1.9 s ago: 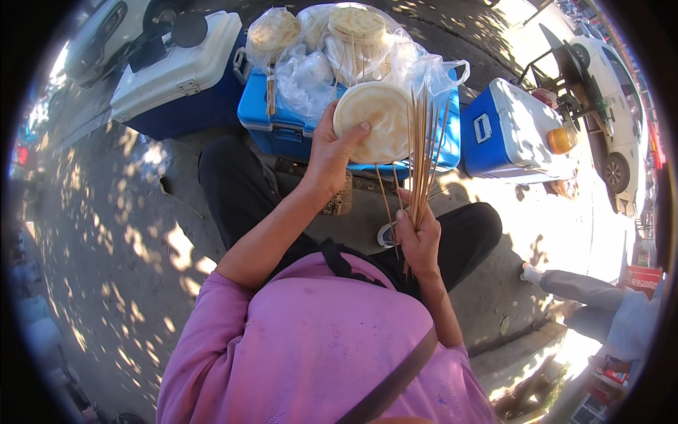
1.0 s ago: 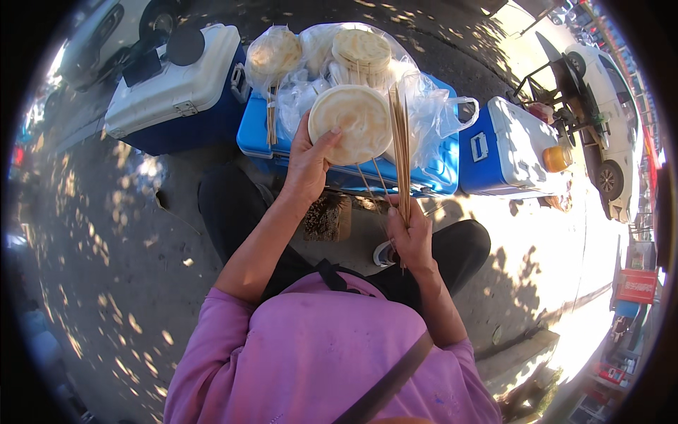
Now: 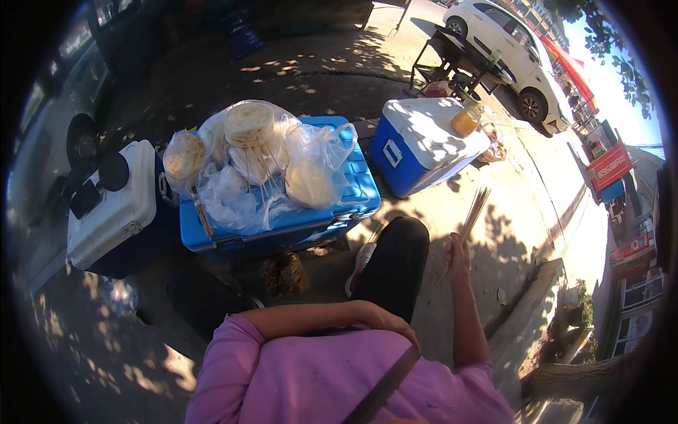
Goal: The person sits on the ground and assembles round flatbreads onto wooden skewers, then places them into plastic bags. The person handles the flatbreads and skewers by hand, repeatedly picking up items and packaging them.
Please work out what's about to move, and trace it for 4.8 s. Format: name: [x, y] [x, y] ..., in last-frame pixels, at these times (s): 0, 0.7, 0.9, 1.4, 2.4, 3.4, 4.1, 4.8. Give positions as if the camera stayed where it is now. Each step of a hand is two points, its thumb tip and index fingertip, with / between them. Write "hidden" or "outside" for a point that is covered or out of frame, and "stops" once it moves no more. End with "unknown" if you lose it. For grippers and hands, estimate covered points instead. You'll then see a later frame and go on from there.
bundle of wooden skewers: [467, 228] [462, 267] [448, 264] [457, 265] [295, 321] [311, 296] [338, 301] [334, 294]
left hand: [403, 352]/[417, 357] [319, 199]/[343, 203] [313, 197]/[339, 199] [204, 253]/[243, 256] [185, 385]/[203, 378] [186, 381]/[203, 373] [196, 379]/[209, 369] [153, 297]/[159, 287]
right hand: [455, 236]/[451, 235] [450, 274]/[447, 274] [440, 276]/[433, 276] [445, 277]/[432, 274] [331, 320]/[322, 318] [347, 305]/[349, 296] [369, 307]/[372, 300] [370, 305]/[365, 301]

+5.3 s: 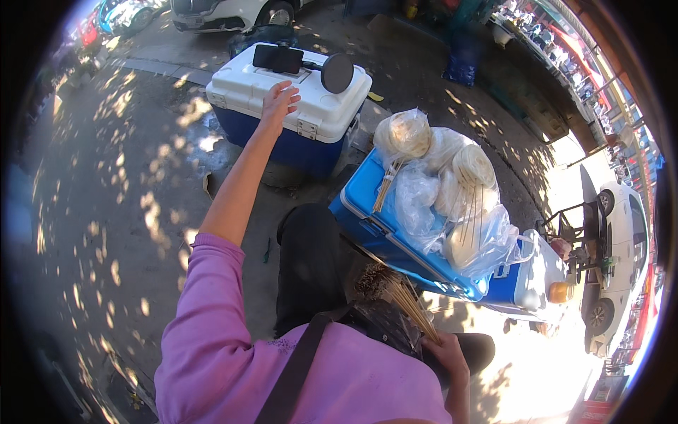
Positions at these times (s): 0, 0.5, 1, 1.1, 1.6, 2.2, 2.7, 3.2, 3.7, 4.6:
bundle of wooden skewers: [418, 316] [327, 131] [302, 129] [299, 126] [296, 126] [291, 126] [294, 125] [323, 131] [480, 274] [493, 346]
pale round flatbread: [466, 247] [466, 247] [466, 247] [466, 247] [466, 247] [466, 247] [466, 247] [466, 247] [466, 247] [452, 235]
clear plastic bag with handles: [482, 242] [482, 242] [482, 242] [482, 242] [482, 242] [482, 242] [482, 242] [482, 242] [482, 242] [464, 230]
left hand: [295, 86]/[295, 82] [327, 104]/[349, 103] [285, 104]/[298, 96] [282, 104]/[293, 96] [278, 104]/[289, 96] [275, 103]/[286, 97] [275, 102]/[288, 95] [322, 108]/[348, 109] [434, 253]/[441, 248] [445, 239]/[457, 224]
right hand: [425, 337]/[426, 337] [334, 145]/[338, 165] [290, 50]/[288, 43] [291, 51]/[288, 47] [289, 46]/[290, 44] [280, 57]/[291, 46] [279, 42]/[296, 29] [343, 144]/[344, 156] [471, 296]/[455, 294] [486, 353]/[478, 348]

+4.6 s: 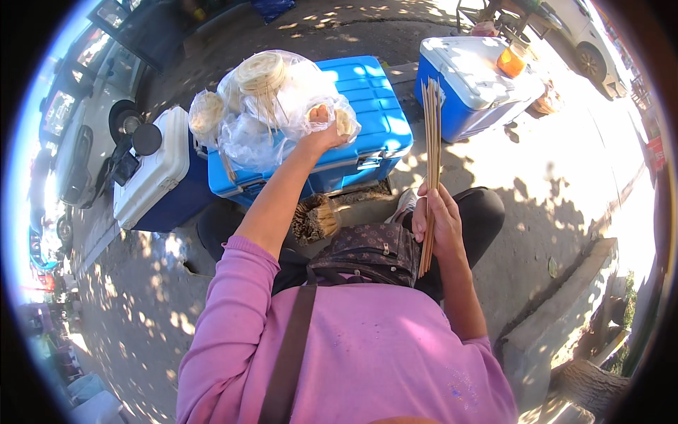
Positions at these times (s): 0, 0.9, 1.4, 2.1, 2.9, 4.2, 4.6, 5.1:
bundle of wooden skewers: [432, 175] [420, 175] [403, 195] [390, 180] [379, 188] [384, 181] [386, 190] [377, 173]
pale round flatbread: [333, 120] [355, 142] [292, 130] [294, 136] [293, 144] [288, 146] [287, 147] [311, 163]
clear plastic bag with handles: [323, 109] [288, 105] stops
left hand: [332, 129]/[328, 109] [319, 134]/[334, 128] [269, 133]/[269, 117] [274, 141]/[271, 123] [273, 145]/[269, 129] [268, 143]/[268, 131] [264, 145]/[266, 132] [293, 158]/[292, 140]
right hand: [432, 190]/[415, 194] [415, 216]/[408, 202] [406, 251]/[396, 229] [388, 235]/[390, 224] [385, 236]/[384, 220] [387, 230]/[376, 214] [393, 237]/[381, 216] [377, 224]/[367, 204]

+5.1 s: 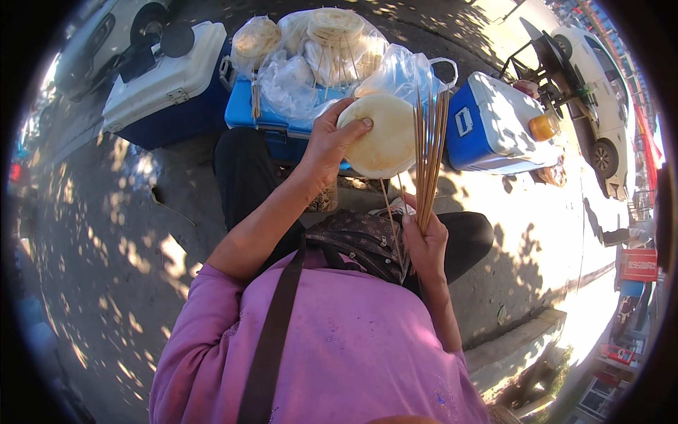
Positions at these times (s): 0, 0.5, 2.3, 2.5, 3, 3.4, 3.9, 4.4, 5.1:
bundle of wooden skewers: [428, 175] [422, 157] [399, 112] [401, 122] [396, 109] [403, 112] [414, 125] [406, 111] [408, 100]
pale round flatbread: [378, 136] [380, 143] [337, 19] stops
clear plastic bag with handles: [400, 78] [400, 78] [379, 100] [378, 107] [379, 110] [383, 113] [389, 113] [382, 128] [389, 121]
left hand: [368, 123]/[369, 106] [376, 128]/[376, 112] [365, 110]/[362, 96] [361, 105]/[351, 94] [367, 108]/[355, 105] [369, 109]/[363, 98] [369, 104]/[366, 100] [366, 97]/[373, 96] [364, 96]/[364, 89]
right hand: [407, 218]/[406, 197] [402, 197]/[398, 187] [391, 118]/[393, 116] [387, 125]/[391, 123] [390, 120]/[392, 117] [399, 116]/[394, 120] [409, 130]/[402, 128] [401, 115]/[398, 109] [402, 115]/[399, 112]

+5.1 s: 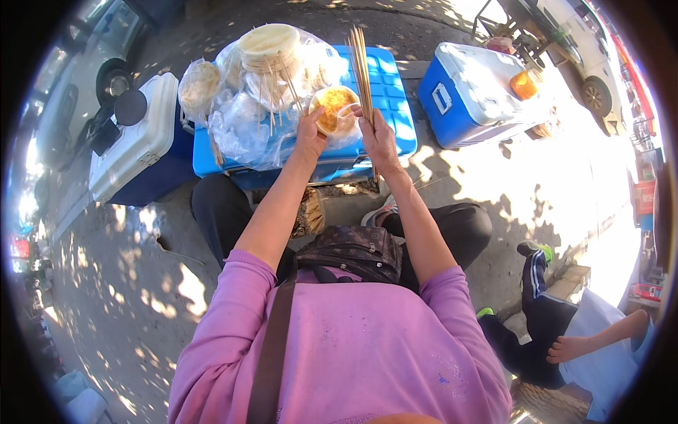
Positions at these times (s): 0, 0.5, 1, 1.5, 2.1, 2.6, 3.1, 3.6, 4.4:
bundle of wooden skewers: [366, 101] [389, 166] [387, 180] [376, 166] [372, 160] [367, 149] [358, 137] [393, 178] [389, 170]
golden-brown round flatbread: [335, 110] [330, 109] [335, 110] [336, 110] [345, 117] stops
right hand: [364, 119]/[360, 116] [388, 183]/[378, 179] [379, 197]/[378, 186] [369, 185]/[369, 176] [369, 180]/[369, 172] [366, 172]/[366, 163] [356, 154]/[355, 147] [387, 192]/[381, 183] [387, 190]/[384, 177]

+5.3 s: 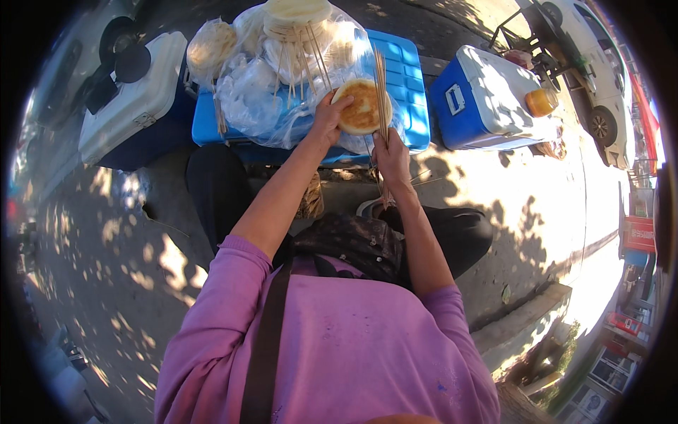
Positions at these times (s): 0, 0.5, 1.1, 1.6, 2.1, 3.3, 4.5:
bundle of wooden skewers: [382, 122] [429, 83] [414, 80] [416, 83] [444, 140] stops
golden-brown round flatbread: [361, 106] [363, 113] [363, 114] [363, 114] [363, 114] [411, 96] [375, 146]
clear plastic bag with handles: [363, 130] [363, 130] [363, 130] [363, 130] [363, 130] [364, 117] [380, 128]
left hand: [353, 96]/[349, 89] [352, 99]/[349, 93] [352, 101]/[350, 95] [352, 101]/[351, 95] [352, 100]/[351, 94] [338, 98]/[340, 77] [380, 98]/[392, 89]
right hand: [380, 135]/[382, 141] [411, 97]/[413, 101] [409, 99]/[415, 99] [412, 98]/[416, 98] [419, 96]/[420, 96] [407, 143]/[395, 144] [389, 190]/[380, 198]

